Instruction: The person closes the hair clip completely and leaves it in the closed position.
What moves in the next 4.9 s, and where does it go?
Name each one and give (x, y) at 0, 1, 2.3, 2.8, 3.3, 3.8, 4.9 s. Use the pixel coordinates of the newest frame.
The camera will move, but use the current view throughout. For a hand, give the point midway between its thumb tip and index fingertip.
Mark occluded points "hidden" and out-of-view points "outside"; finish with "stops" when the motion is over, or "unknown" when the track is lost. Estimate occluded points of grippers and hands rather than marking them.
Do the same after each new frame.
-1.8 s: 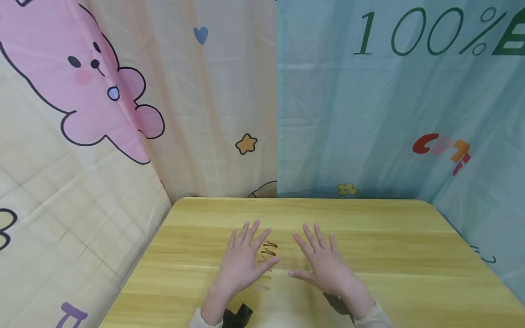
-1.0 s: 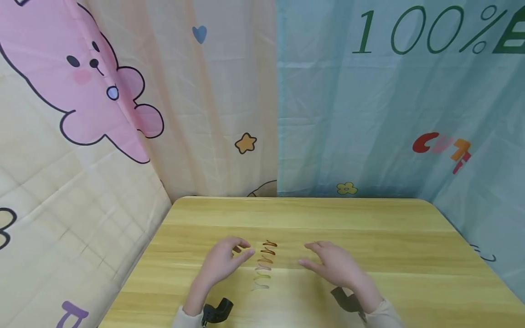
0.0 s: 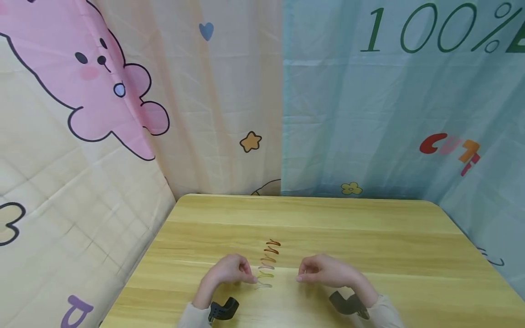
white snap hair clip: (264, 284) (264, 284) (265, 283) (279, 283) (283, 277) (285, 270) (284, 264)
left hand: (251, 281) (254, 291) (255, 291) (268, 290) (274, 280) (276, 277) (279, 263)
right hand: (298, 282) (299, 281) (298, 279) (288, 276) (285, 278) (284, 277) (287, 268)

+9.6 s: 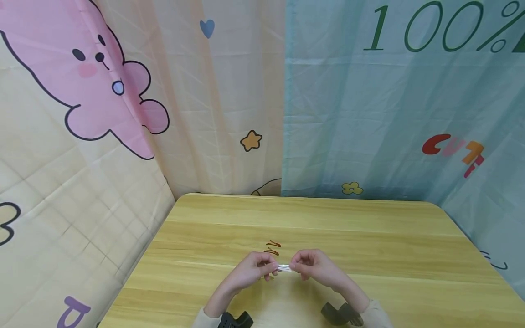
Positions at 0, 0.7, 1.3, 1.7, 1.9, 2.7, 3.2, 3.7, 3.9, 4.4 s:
white snap hair clip: (285, 268) (284, 268) (286, 273) (290, 276) stops
left hand: (276, 271) (269, 264) (264, 261) (263, 261) (264, 261) (266, 263) (267, 264) (266, 264) (265, 264) (261, 266)
right hand: (289, 269) (292, 270) (293, 276) stops

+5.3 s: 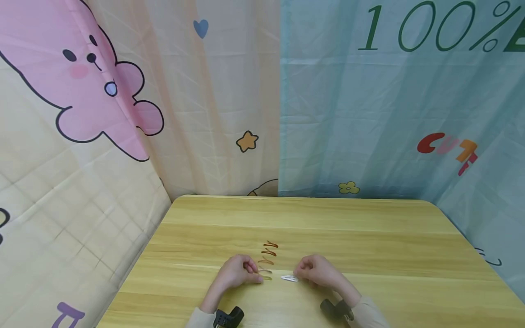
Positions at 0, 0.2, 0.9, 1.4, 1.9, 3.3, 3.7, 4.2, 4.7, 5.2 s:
yellow snap hair clip: (265, 277) (265, 277) (266, 277) (267, 277) (270, 274) (279, 273) (279, 274) (279, 275) (281, 274) (282, 271)
left hand: (257, 279) (257, 281) (258, 283) (260, 283) (261, 276) (270, 277) (272, 278) (273, 278) (274, 276) (274, 272)
right hand: (294, 276) (294, 276) (294, 276) (294, 274) (293, 274) (286, 274) (284, 277) (283, 278) (284, 277) (286, 273)

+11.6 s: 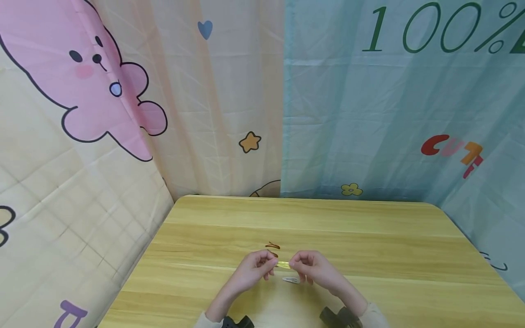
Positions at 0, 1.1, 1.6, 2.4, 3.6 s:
left hand: (276, 266) (265, 262) stops
right hand: (288, 268) (293, 266) (296, 270) (297, 273) (298, 274)

